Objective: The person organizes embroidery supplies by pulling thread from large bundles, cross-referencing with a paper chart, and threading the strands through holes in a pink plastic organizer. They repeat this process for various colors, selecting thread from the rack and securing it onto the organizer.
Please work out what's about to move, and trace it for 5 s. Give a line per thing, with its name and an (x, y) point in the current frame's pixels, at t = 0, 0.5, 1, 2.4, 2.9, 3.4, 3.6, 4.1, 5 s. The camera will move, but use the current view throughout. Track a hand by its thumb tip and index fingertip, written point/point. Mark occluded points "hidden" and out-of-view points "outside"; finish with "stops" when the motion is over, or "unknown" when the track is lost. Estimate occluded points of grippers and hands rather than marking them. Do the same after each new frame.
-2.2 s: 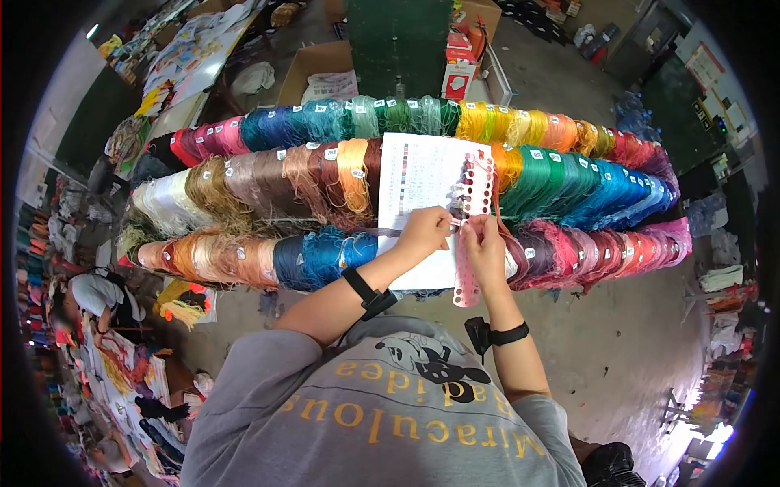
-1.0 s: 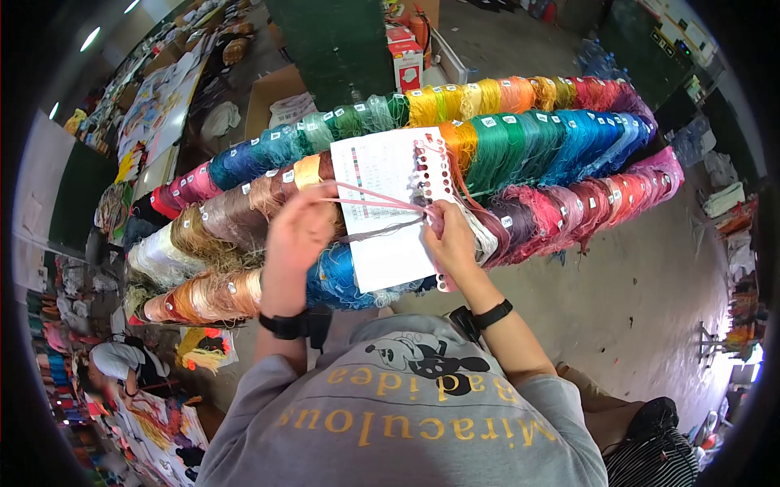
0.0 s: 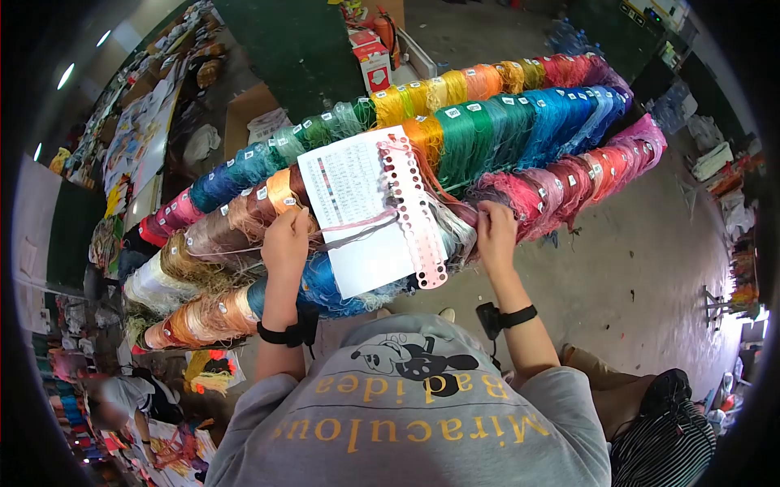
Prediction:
pale lavender thread strand: hidden hidden (479, 214) (492, 241) (490, 246) (496, 337) (485, 320) (417, 221) (409, 213)
left hand: (309, 211)/(302, 224) (480, 232)/(489, 214) (471, 242)/(474, 234) (468, 229)/(481, 210) unknown
right hand: (481, 215)/(481, 205) (500, 218)/(494, 205) (492, 227)/(491, 216) (507, 253)/(500, 259) (504, 270)/(500, 275) (532, 408)/(537, 410) (546, 375)/(549, 378) (447, 220)/(443, 217) (415, 216)/(416, 215)

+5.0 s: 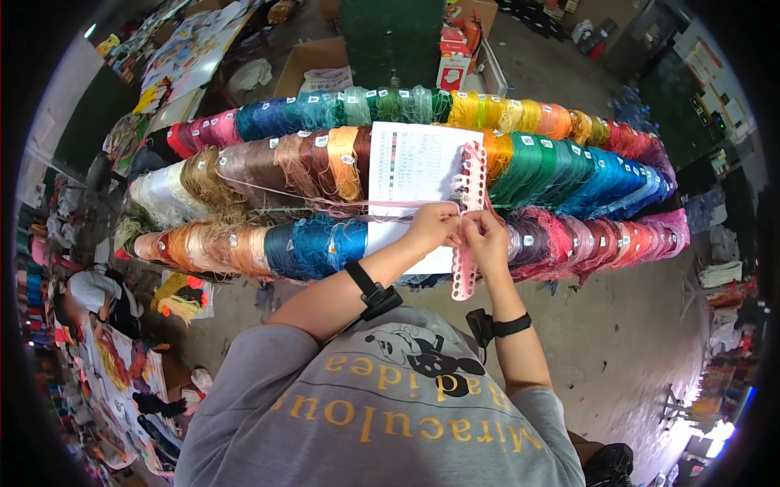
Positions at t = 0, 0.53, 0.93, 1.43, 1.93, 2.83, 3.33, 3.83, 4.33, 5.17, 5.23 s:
pale lavender thread strand: (459, 215) (447, 215) (453, 216) (471, 232) (411, 207) (347, 217) (325, 218) (380, 220) stops
left hand: (459, 218)/(462, 222) (436, 219)/(437, 224) (446, 216)/(447, 221) (465, 236)/(474, 230) (382, 227)/(395, 240) (295, 208)/(305, 221) (247, 205)/(250, 216) (343, 200)/(348, 198) (510, 263)/(531, 241) unknown
right hand: (468, 221)/(468, 220) (465, 222)/(471, 214) (464, 222)/(469, 215) (474, 230)/(475, 224) (455, 236)/(468, 215) (455, 236)/(469, 216) (463, 240)/(472, 224) (515, 260)/(517, 257) (526, 273)/(525, 273) (533, 289)/(527, 292) (533, 291)/(528, 293)

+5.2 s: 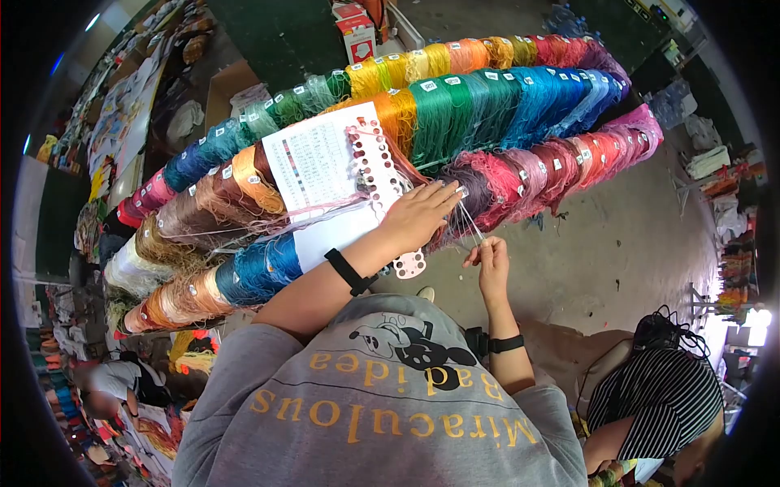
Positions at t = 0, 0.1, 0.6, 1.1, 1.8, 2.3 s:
white thread strand: (470, 224) (470, 223) (479, 237) (480, 336) (369, 236) (373, 215)
right hand: (487, 241)/(482, 246) (488, 242)/(484, 246) (507, 271)/(502, 274) (502, 404)/(504, 410) (403, 221)/(401, 218) (391, 208)/(389, 210)

